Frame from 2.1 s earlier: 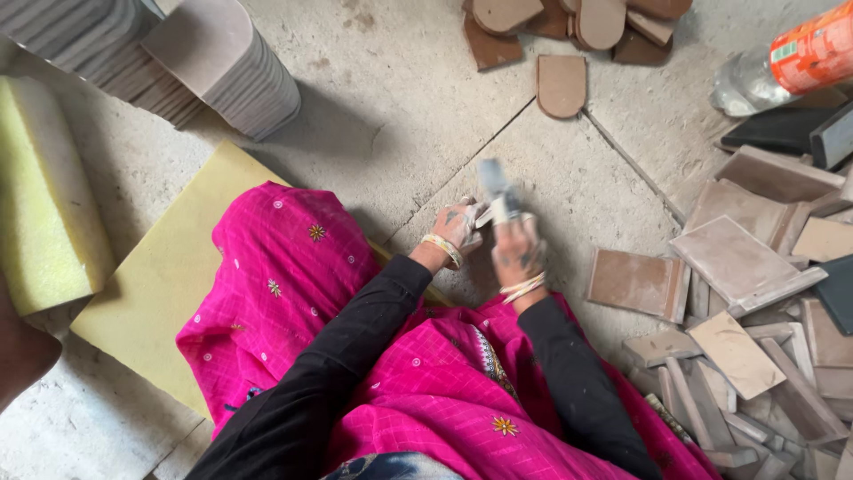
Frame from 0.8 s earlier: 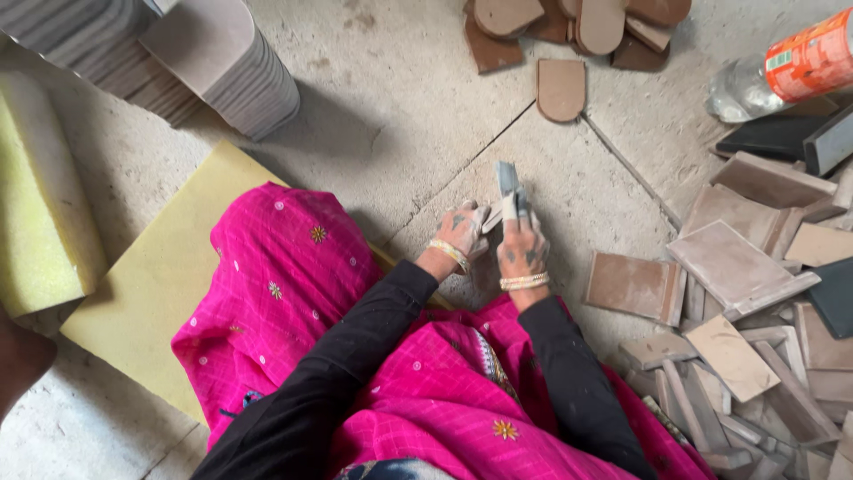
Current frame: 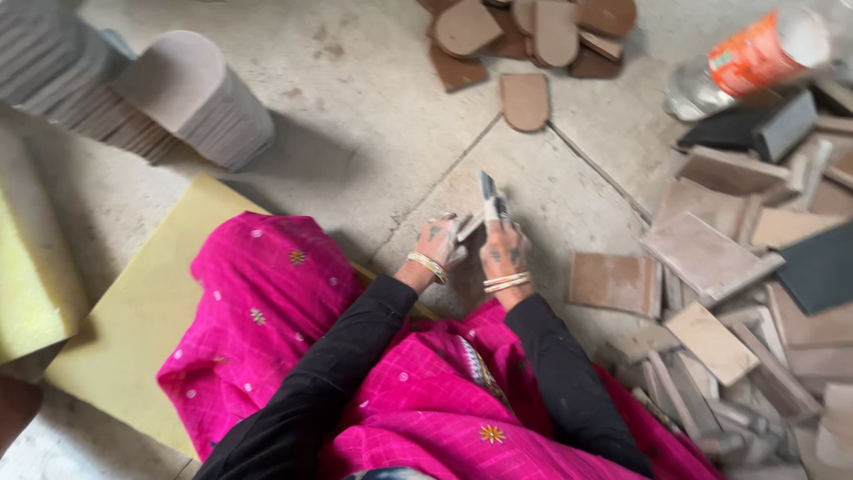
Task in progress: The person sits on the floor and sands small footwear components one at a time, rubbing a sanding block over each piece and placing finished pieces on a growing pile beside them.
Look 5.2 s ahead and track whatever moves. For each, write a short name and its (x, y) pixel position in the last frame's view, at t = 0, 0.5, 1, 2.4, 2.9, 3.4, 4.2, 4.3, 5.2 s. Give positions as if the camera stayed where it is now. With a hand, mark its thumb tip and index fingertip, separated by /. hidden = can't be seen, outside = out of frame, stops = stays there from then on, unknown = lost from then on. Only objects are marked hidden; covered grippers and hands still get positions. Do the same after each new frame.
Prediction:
grey folded sandpaper block: (489, 192) (474, 202) (473, 206) (460, 215) (466, 207) (478, 196) (478, 202) (470, 206) (469, 201)
dusty mauve arch-shaped heel piece: (469, 228) (461, 247) (458, 252) (457, 250) (456, 241) (466, 237) (464, 238) (457, 245) (454, 241)
left hand: (468, 249)/(471, 218) (463, 258)/(458, 235) (456, 254)/(459, 233) (445, 266)/(468, 233) (455, 258)/(466, 230) (461, 255)/(473, 216) (463, 255)/(470, 220) (465, 252)/(469, 223) (457, 253)/(466, 226)
right hand: (496, 236)/(494, 210) (478, 249)/(475, 226) (474, 252)/(472, 231) (477, 252)/(473, 231) (476, 252)/(472, 231) (492, 245)/(488, 228) (483, 248)/(483, 226) (479, 252)/(478, 229) (479, 250)/(475, 218)

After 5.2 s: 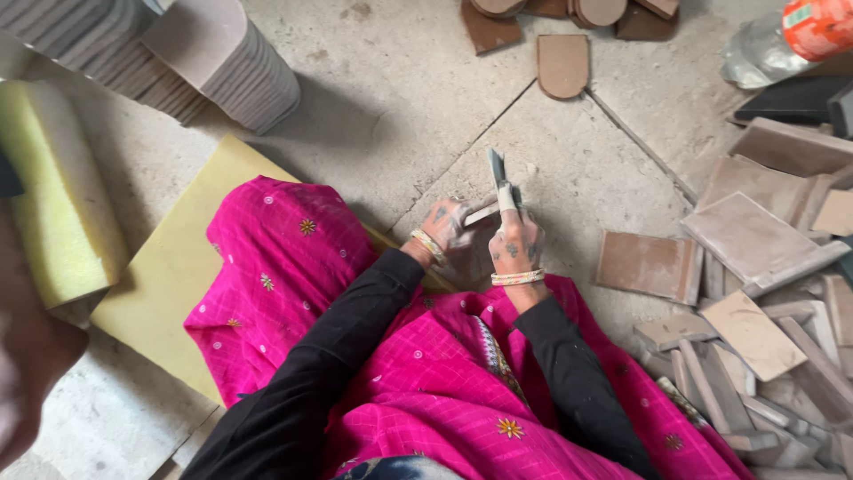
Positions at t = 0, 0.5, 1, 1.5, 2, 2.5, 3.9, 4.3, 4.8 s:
grey folded sandpaper block: (498, 173) (497, 179) (474, 185) (519, 182) (480, 180) (468, 184) (459, 184) (524, 180) (492, 178)
dusty mauve arch-shaped heel piece: (481, 215) (476, 218) (469, 225) (489, 206) (479, 220) (466, 229) (467, 221) (474, 170) (502, 167)
left hand: (483, 228)/(494, 200) (473, 243)/(472, 219) (473, 242)/(482, 206) (477, 224)/(482, 205) (481, 231)/(485, 213) (481, 248)/(483, 211) (466, 229)/(489, 202) (414, 143)/(467, 139) (465, 143)/(496, 133)
right hand: (506, 225)/(504, 192) (498, 228)/(498, 197) (502, 231)/(498, 209) (524, 233)/(523, 216) (494, 224)/(489, 197) (491, 236)/(484, 213) (494, 233)/(487, 210) (540, 213)/(542, 198) (473, 225)/(489, 196)

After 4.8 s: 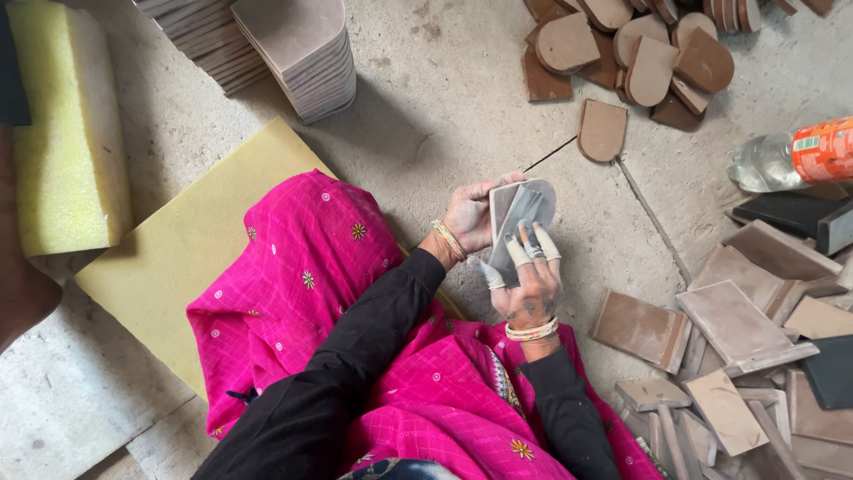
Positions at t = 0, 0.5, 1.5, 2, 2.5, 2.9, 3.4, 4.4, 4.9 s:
grey folded sandpaper block: (520, 220) (494, 197) (484, 180) (512, 164) (480, 181) (506, 173) (492, 182) (501, 185) (518, 187)
dusty mauve arch-shaped heel piece: (522, 209) (529, 205) (518, 202) (495, 182) (499, 174) (493, 181) (507, 183) (473, 210) (497, 197)
left hand: (493, 179)/(523, 176) (496, 172)/(538, 180) (477, 159)/(537, 169) (449, 148)/(522, 139) (439, 152)/(499, 127) (443, 150)/(505, 134) (466, 152)/(519, 142) (474, 161)/(526, 165) (471, 163)/(531, 159)
right hand: (491, 259)/(513, 236) (489, 239)/(503, 200) (461, 235)/(492, 190) (459, 232)/(499, 187) (450, 235)/(492, 185) (463, 237)/(499, 192) (465, 238)/(502, 191) (476, 231)/(508, 194) (483, 233)/(504, 206)

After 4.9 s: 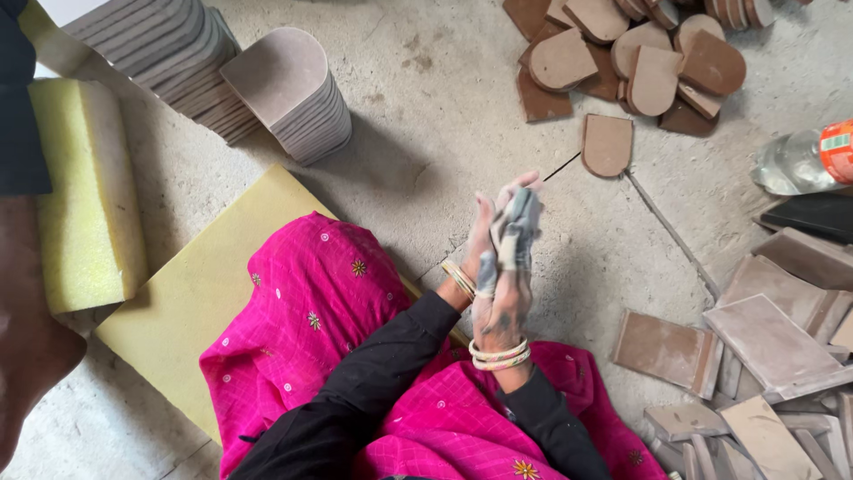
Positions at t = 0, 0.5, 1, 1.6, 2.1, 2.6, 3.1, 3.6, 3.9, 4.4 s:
grey folded sandpaper block: (521, 211) (492, 198) (491, 218) (528, 207) (496, 212) (535, 205) (483, 209) (517, 178) (489, 186) (558, 176)
dusty mauve arch-shaped heel piece: (503, 220) (537, 251) (523, 233) (501, 228) (521, 222) (502, 227) (525, 222) (526, 228) (546, 230) (508, 218)
left hand: (472, 189)/(535, 178) (484, 189)/(560, 213) (470, 179)/(553, 199) (457, 172)/(547, 189) (446, 169)/(543, 179) (441, 177)/(539, 182) (454, 178)/(544, 185) (483, 180)/(553, 190) (492, 187)/(546, 194) (477, 183)/(538, 172)
right hand: (489, 260)/(509, 230) (455, 272)/(489, 224) (470, 283)/(495, 233) (481, 279)/(512, 228) (477, 283)/(505, 231) (484, 285)/(514, 226) (458, 283)/(488, 225) (469, 263)/(498, 209) (469, 265)/(497, 213) (495, 247)/(529, 203)

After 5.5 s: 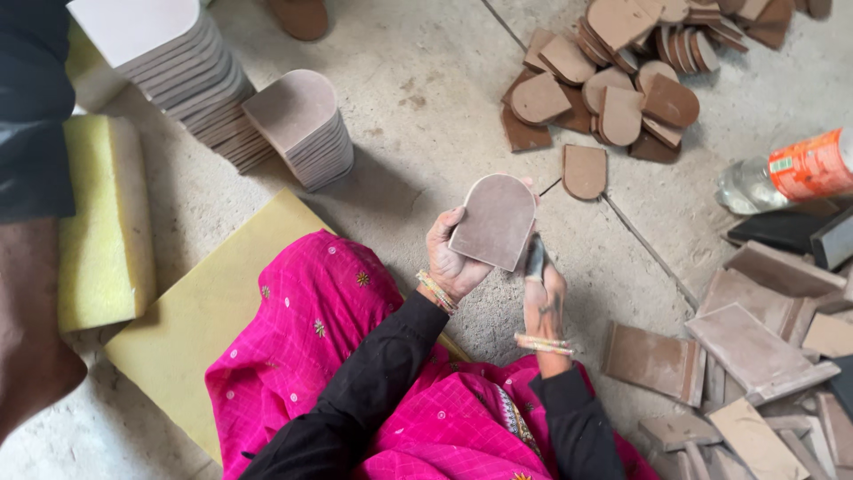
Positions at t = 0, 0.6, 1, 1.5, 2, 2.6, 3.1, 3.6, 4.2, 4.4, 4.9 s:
grey folded sandpaper block: (534, 257) (489, 264) (489, 264) (489, 264) (489, 264) (494, 260) (487, 266) (498, 266) (494, 260) (512, 272) (541, 263)
dusty mauve arch-shaped heel piece: (494, 221) (402, 198) (280, 99) (286, 96) (289, 94) (294, 109) stops
brown arch-shaped heel piece: (584, 172) (584, 172) (584, 172) (584, 172) (584, 172) (584, 172) (584, 172) (589, 173) (570, 222) (516, 235) (486, 238)
left hand: (458, 210)/(506, 185) (411, 169)/(416, 151) (304, 85)/(246, 73) (318, 142)/(274, 69) (325, 144)/(271, 54) (481, 259)/(486, 225) (473, 267)/(481, 255) (545, 202)/(559, 177) (531, 215)/(544, 193) (479, 213)/(480, 202) (489, 211)/(499, 187)
right hand: (537, 251)/(530, 244) (523, 285)/(523, 263) (523, 283)/(522, 264) (519, 284)/(520, 270) (519, 285)/(516, 267) (505, 283)/(509, 276) (501, 282)/(516, 259) (507, 277)/(499, 269) (504, 274)/(508, 265) (504, 275)/(503, 270) (563, 279)/(558, 269)

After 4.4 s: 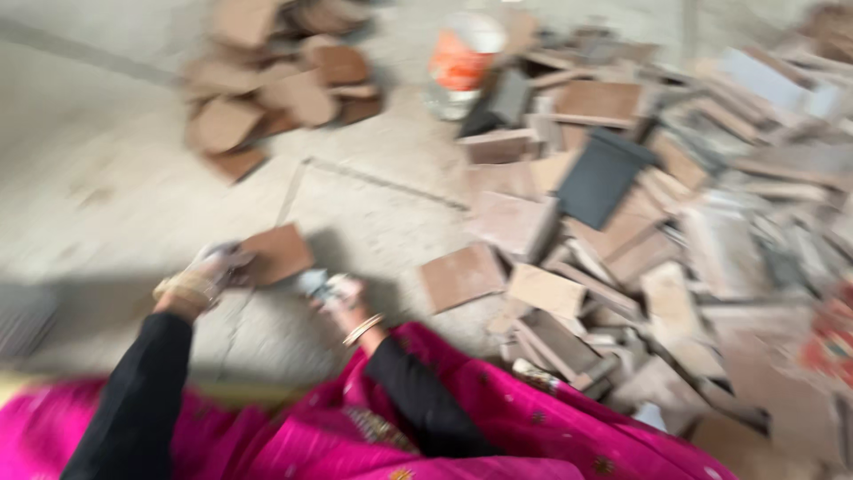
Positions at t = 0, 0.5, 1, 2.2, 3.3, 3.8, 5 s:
grey folded sandpaper block: (313, 283) (350, 253) (299, 284) (347, 279) (332, 283) (300, 260) (310, 264)
brown arch-shaped heel piece: (275, 255) (259, 272) (246, 272) (246, 272) (292, 263) (292, 268) (273, 253)
left hand: (255, 251)/(259, 238) (273, 241)/(269, 214) (297, 284)/(283, 269) (326, 276)/(317, 264) (309, 323)/(296, 260) (295, 309)/(283, 254) (298, 298)/(268, 243)
right hand: (315, 288)/(312, 284) (379, 253)/(371, 247) (315, 278)/(309, 270) (367, 284)/(356, 266) (339, 309)/(332, 286) (311, 302)/(300, 282) (329, 275)/(317, 267)

